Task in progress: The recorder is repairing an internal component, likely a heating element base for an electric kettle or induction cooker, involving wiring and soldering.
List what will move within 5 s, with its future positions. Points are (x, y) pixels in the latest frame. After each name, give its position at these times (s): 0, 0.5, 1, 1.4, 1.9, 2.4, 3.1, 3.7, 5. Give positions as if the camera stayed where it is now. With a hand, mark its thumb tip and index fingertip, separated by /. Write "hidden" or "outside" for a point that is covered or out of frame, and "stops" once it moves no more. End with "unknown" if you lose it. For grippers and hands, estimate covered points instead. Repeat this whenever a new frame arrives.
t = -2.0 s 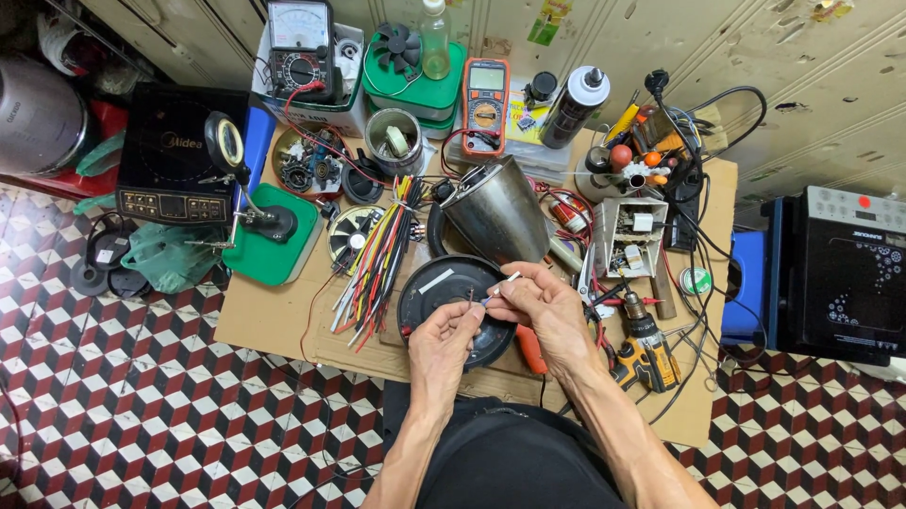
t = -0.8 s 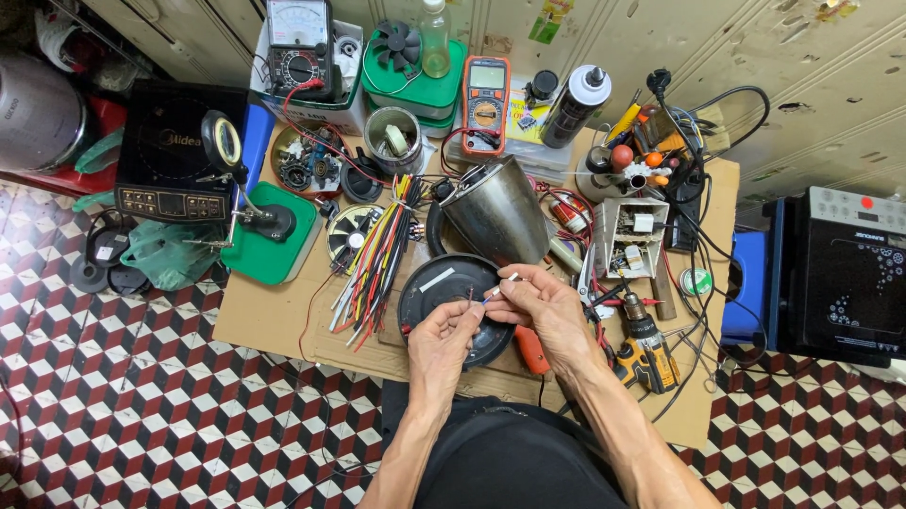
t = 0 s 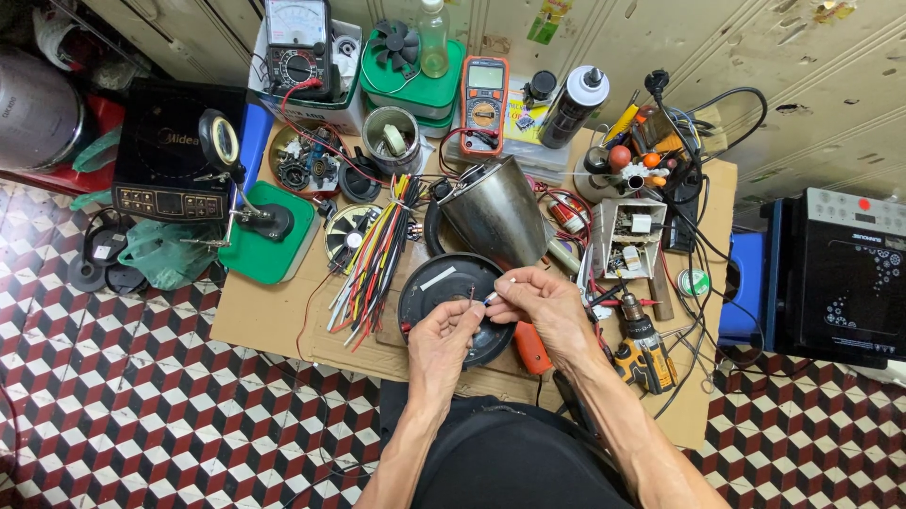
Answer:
black round kettle base: (454, 307) (457, 307) (467, 304) (465, 305) (472, 310) (475, 311) (472, 321) (458, 324) (464, 327)
short white insulating sleeve: (495, 293) (496, 291) hidden hidden hidden hidden hidden hidden (493, 321)
left hand: (477, 309)/(481, 305) (476, 315)/(478, 296) (472, 325)/(462, 292) (470, 326)/(461, 294) (471, 330)/(465, 291) (475, 328)/(468, 292) (472, 333)/(472, 303) (471, 313)/(480, 313) (489, 321)/(495, 324)
right hand: (506, 281)/(499, 280) (489, 295)/(489, 311) (482, 301)/(486, 321) (493, 297)/(481, 307) (484, 307)/(481, 317) (481, 309)/(482, 322) (478, 313)/(478, 330) (477, 329)/(470, 319) (518, 317)/(507, 296)

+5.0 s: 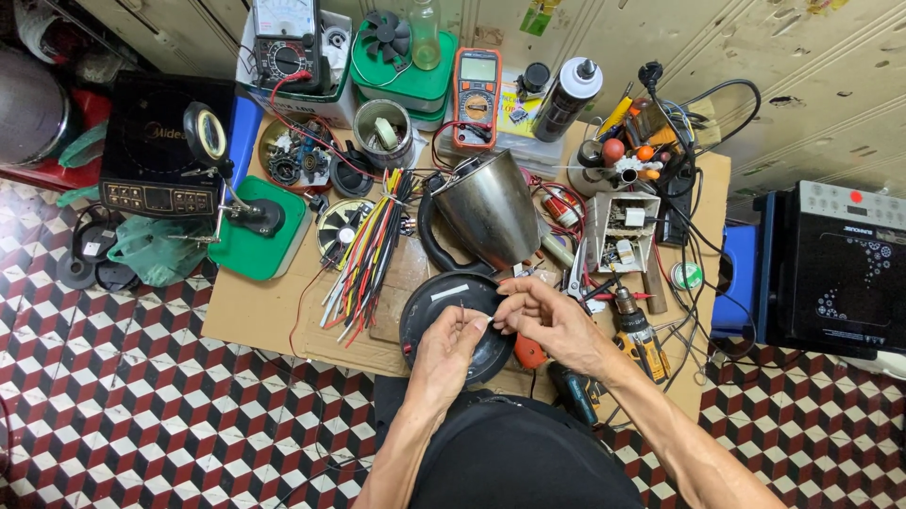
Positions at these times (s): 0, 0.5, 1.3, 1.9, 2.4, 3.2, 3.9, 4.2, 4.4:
black round kettle base: (456, 327) (456, 328) (457, 329) (465, 324) (464, 322) (408, 298) (408, 315) stops
short white insulating sleeve: (486, 321) (489, 325) (488, 326) (495, 329) (482, 316) (408, 283) (412, 299) stops
left hand: (481, 321)/(488, 323) (487, 324)/(492, 327) (488, 327)/(492, 330) (493, 331)/(496, 336) (480, 322)/(484, 321) (407, 290)/(404, 279) (410, 305)/(407, 307) stops
right hand: (511, 317)/(499, 295) (504, 318)/(495, 302) (509, 333)/(503, 321) (487, 292)/(484, 279) (489, 298)/(494, 292) (642, 260)/(639, 257) (642, 245)/(642, 237) (653, 244)/(651, 238) (653, 245)/(660, 248)

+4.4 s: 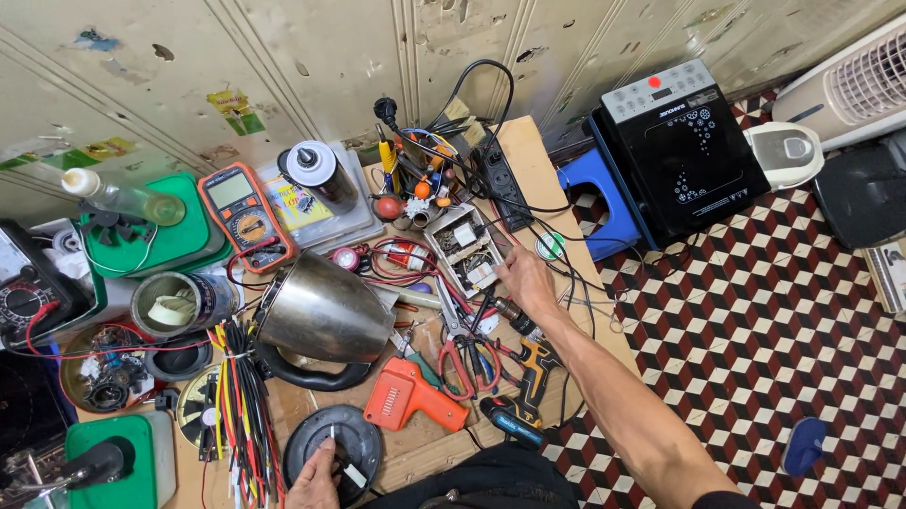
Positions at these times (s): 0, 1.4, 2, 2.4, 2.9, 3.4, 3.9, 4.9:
black round kettle base: (333, 452) (296, 450) (304, 462) (303, 471) (312, 468) (313, 469) (304, 479) (274, 496)
bundle of colored heat-shrink tubes: (245, 410) (245, 410) (245, 410) (245, 410) (245, 410) (245, 410) (250, 431) (131, 488)
short white insulating sleeve: (331, 433) (292, 430) (334, 453) (321, 473) (328, 469) (325, 473) (318, 479) (306, 486)
left hand: (331, 443)/(334, 445) (289, 450)/(301, 441) (317, 460)/(321, 444) outside/(235, 506) (227, 507)/(226, 508) outside outside/(209, 508) outside
right hand: (500, 265)/(509, 263) (440, 368)/(443, 351) outside/(316, 488) (328, 498)/(328, 467) (351, 484)/(336, 457) (347, 477)/(338, 453) (336, 485)/(330, 460) outside

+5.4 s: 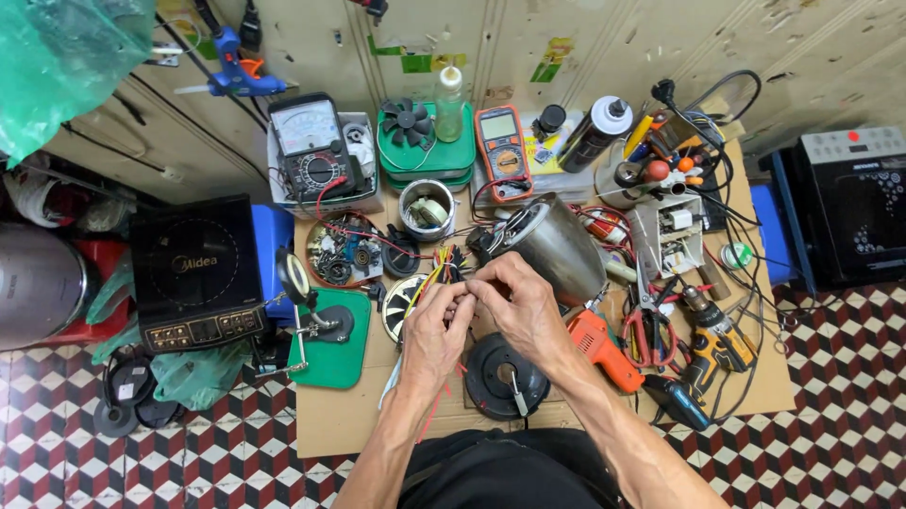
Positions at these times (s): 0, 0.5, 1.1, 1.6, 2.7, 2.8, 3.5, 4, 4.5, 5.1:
black round kettle base: (505, 375) (505, 375) (505, 375) (514, 357) (564, 310) (564, 309) (549, 310) (547, 308) stops
bundle of colored heat-shrink tubes: (436, 304) (461, 343) (453, 308) (453, 300) (469, 300) stops
short white insulating sleeve: (514, 382) (514, 382) (514, 382) (513, 372) (567, 320) (567, 318) (549, 318) stops
white heat-shrink tube piece: hidden (493, 295) (502, 335) (507, 361) (530, 339) (541, 337) (538, 330) stops
left hand: (472, 300)/(470, 285) (486, 307)/(486, 305) (490, 341)/(490, 339) (497, 363)/(496, 358) (518, 342)/(517, 336) (528, 341)/(525, 335) (526, 334)/(525, 329) stops
right hand: (474, 285)/(477, 277) (506, 274)/(502, 284) (601, 356)/(589, 358) (518, 389)/(525, 394) (590, 347)/(581, 325) (592, 346)/(579, 321) (578, 343)/(564, 321) (577, 344)/(563, 323) stops

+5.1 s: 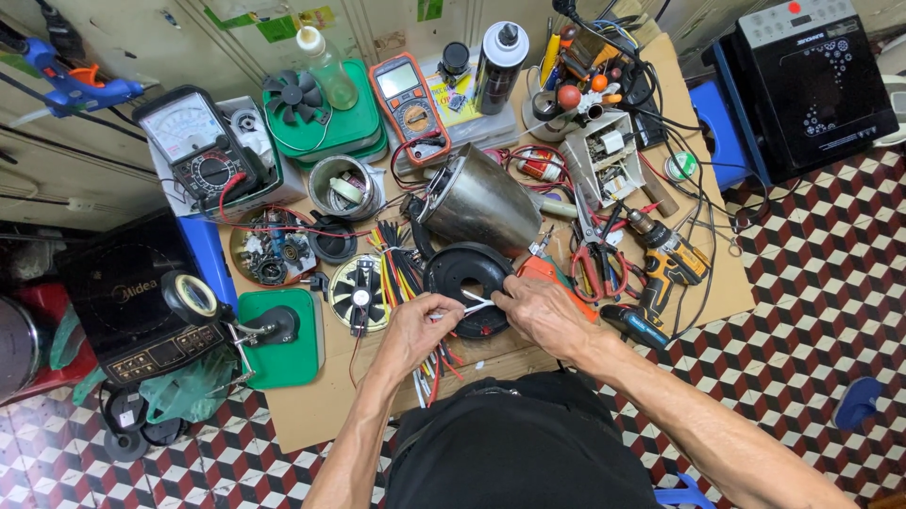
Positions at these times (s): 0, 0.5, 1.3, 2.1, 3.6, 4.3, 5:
black round kettle base: (470, 288) (470, 289) (449, 289) (402, 307) stops
bundle of colored heat-shrink tubes: (411, 291) (411, 292) (380, 292) (381, 322) (379, 326) (381, 327) (364, 315)
red-handled scissors: (592, 250) (592, 250) (592, 250) (593, 309) (467, 322) (469, 324) (443, 335)
short white insulating sleeve: (476, 297) (476, 298) (451, 289) (409, 304) stops
white heat-shrink tube piece: (473, 308) (473, 309) (402, 268) (404, 253) (406, 270) (406, 272) (385, 301)
left hand: (459, 316)/(460, 311) (458, 316)/(458, 312) (390, 287)/(395, 283) (396, 271)/(400, 268) (398, 288)/(401, 289) (398, 292)/(402, 291) (401, 307)/(381, 288)
right hand: (512, 313)/(498, 300) (512, 315)/(498, 301) (476, 315)/(467, 293) (584, 309)/(578, 291) (450, 337)/(477, 335) (450, 337)/(476, 341) (438, 349)/(470, 334)

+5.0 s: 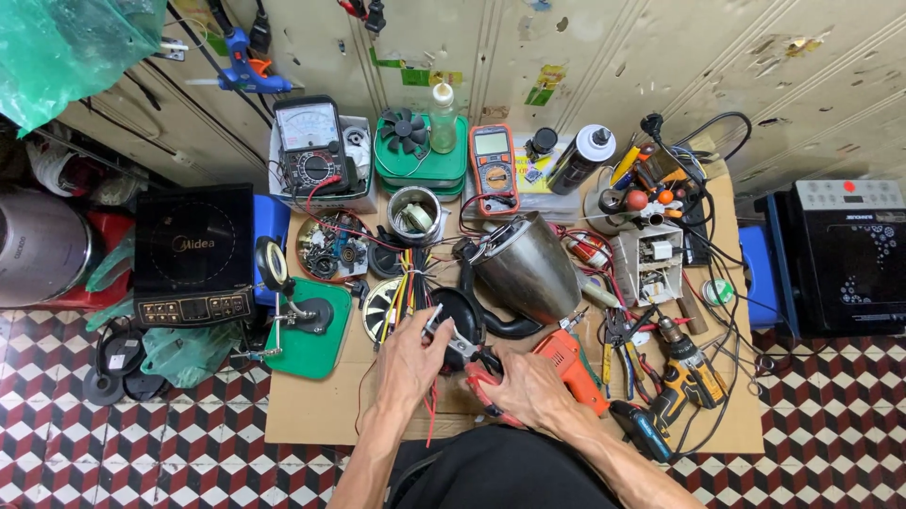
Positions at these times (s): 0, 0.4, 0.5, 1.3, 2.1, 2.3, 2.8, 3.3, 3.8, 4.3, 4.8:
black round kettle base: (453, 322) (453, 322) (453, 322) (453, 322) (453, 322) (445, 329) (443, 322) (444, 324) (451, 323) (479, 327) (486, 329)
bundle of colored heat-shrink tubes: (411, 322) (415, 311) (415, 311) (402, 310) (372, 322) stops
red-handled scissors: (474, 365) (468, 369) (469, 370) (477, 364) (614, 354) stops
short white insulating sleeve: (456, 325) (456, 325) (456, 325) (456, 325) (456, 325) (454, 328) (452, 324) (454, 325) (461, 325) (487, 329) (493, 333)
white heat-shrink tube piece: (435, 315) hidden hidden hidden hidden hidden (420, 328) (432, 326) (445, 323) (457, 321) (461, 321)
left hand: (449, 325)/(433, 303) (425, 325)/(427, 327) (425, 326)/(427, 327) (413, 332)/(416, 323) (391, 339)/(393, 339) (416, 333)/(410, 321) (433, 329)/(429, 321) (429, 324)/(432, 320) (436, 320)/(441, 313) (453, 318)/(461, 308) (458, 320)/(470, 311)
right hand: (470, 375)/(497, 372) (460, 388)/(497, 373) (458, 392)/(500, 380) (470, 384)/(498, 368) (539, 363)/(548, 358) (479, 339)/(494, 328) (473, 343)/(500, 328) (473, 342)/(484, 338) (480, 345)/(482, 346) (502, 358)/(501, 351) (505, 362)/(505, 355)

